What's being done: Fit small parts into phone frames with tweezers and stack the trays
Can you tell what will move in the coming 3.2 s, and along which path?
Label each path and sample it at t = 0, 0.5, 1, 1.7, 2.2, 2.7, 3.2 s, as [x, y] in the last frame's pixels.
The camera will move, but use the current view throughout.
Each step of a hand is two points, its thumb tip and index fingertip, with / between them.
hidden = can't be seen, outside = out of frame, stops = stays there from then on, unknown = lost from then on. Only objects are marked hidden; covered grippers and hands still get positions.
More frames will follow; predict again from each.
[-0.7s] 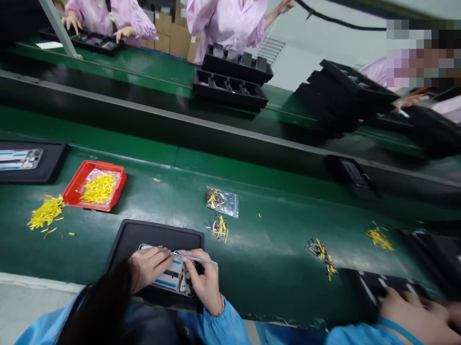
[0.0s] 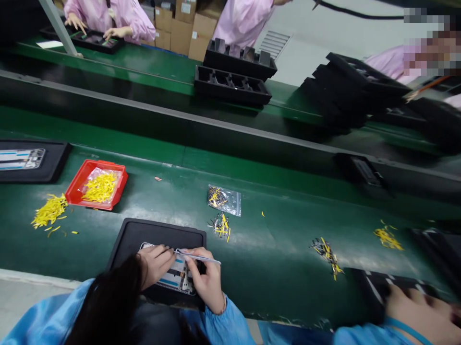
metal tweezers: [200, 258] [201, 259] [202, 261] [198, 265] [197, 265] [240, 277] [236, 270]
left hand: [170, 262]/[177, 256] [170, 261]/[179, 255] [171, 260]/[178, 253] [173, 258]/[178, 254] [173, 252]/[176, 255] [171, 248]/[179, 253] [163, 248]/[174, 251]
right hand: [189, 256]/[187, 255] [190, 257]/[187, 256] [192, 258]/[190, 259] [190, 262]/[183, 264] [188, 260]/[181, 261] [225, 270]/[237, 268] [229, 269]/[225, 260]

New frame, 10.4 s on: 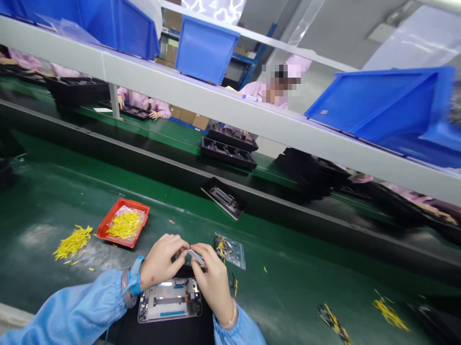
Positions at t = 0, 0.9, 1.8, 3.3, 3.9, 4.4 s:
metal tweezers: [196, 257] [141, 221] [145, 233] [182, 293] [217, 277] [219, 288]
small thin black part: [187, 252] [123, 236] [138, 240] [165, 281] [181, 308] [179, 309]
left hand: [185, 253]/[189, 255] [123, 239]/[124, 243] [138, 249]/[137, 252] [169, 281]/[163, 281] [174, 307]/[181, 315] [173, 310]/[177, 316]
right hand: [195, 258]/[186, 251] [134, 231]/[132, 229] [138, 245]/[139, 246] [175, 309]/[176, 290] [213, 280]/[205, 291] [223, 279]/[209, 289]

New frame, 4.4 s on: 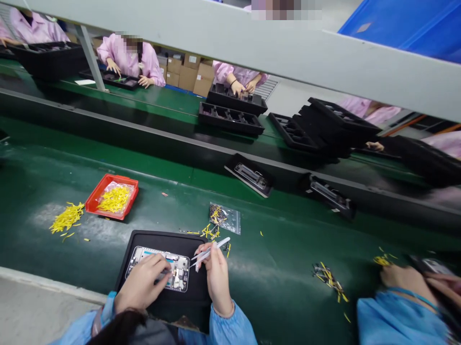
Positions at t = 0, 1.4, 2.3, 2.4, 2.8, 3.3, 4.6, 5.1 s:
metal tweezers: [210, 251] [201, 255] [198, 256] [198, 256] [200, 256] [199, 258] [199, 254] [195, 254]
small thin black part: [173, 269] [175, 256] [176, 254] [176, 254] [176, 256] [177, 257] [170, 255] [170, 254]
left hand: [167, 270]/[171, 274] [171, 254]/[174, 256] [168, 259]/[174, 258] [168, 262]/[174, 259] [166, 267]/[175, 260] [168, 269]/[176, 262] [165, 264]/[170, 258] [164, 253]/[167, 257]
right hand: [213, 244]/[201, 252] [187, 256]/[189, 257] [186, 256]/[186, 257] [187, 256]/[187, 257] [187, 257]/[188, 258] [187, 260]/[187, 260] [184, 253]/[187, 250] [181, 256]/[182, 252]

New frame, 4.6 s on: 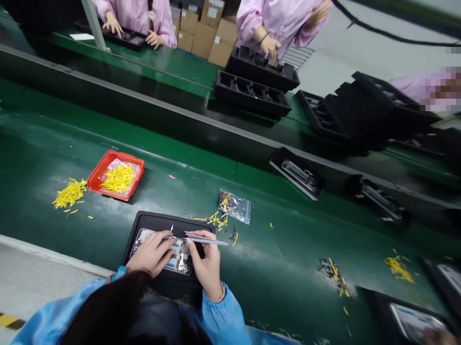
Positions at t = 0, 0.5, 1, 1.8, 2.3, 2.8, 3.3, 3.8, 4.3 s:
metal tweezers: [206, 241] [201, 240] [197, 245] [199, 242] [198, 242] [199, 242] [206, 242] [194, 240] [195, 241]
left hand: [170, 247]/[175, 241] [169, 236]/[172, 239] [167, 236]/[169, 240] [167, 234]/[171, 237] [167, 237]/[171, 240] [168, 236]/[172, 239] [167, 236]/[172, 238] [170, 233]/[169, 239] [164, 241]/[171, 240]
right hand: [190, 239]/[193, 235] [186, 241]/[188, 237] [185, 243]/[184, 244] [185, 241]/[188, 241] [185, 241]/[186, 241] [185, 241]/[186, 241] [187, 240]/[191, 240] [183, 239]/[181, 238] [184, 239]/[182, 241]

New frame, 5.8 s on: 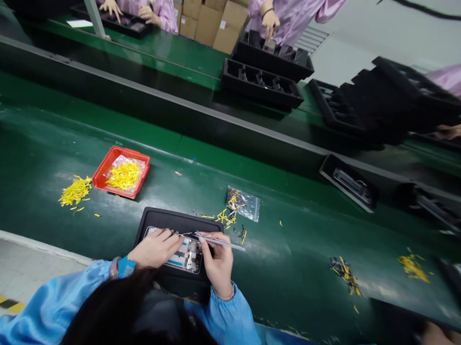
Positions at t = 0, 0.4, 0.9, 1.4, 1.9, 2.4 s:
metal tweezers: [222, 242] [210, 246] [198, 249] [202, 248] [201, 248] [265, 276]
left hand: [172, 245]/[182, 238] [173, 246]/[181, 238] [174, 245]/[181, 239] [174, 244]/[181, 239] [171, 232]/[176, 233] [167, 237]/[181, 237]
right hand: [201, 239]/[204, 240] [196, 241]/[194, 243] [193, 245]/[185, 242] [193, 244]/[188, 246] [204, 253]/[197, 252] [243, 264]/[249, 263]

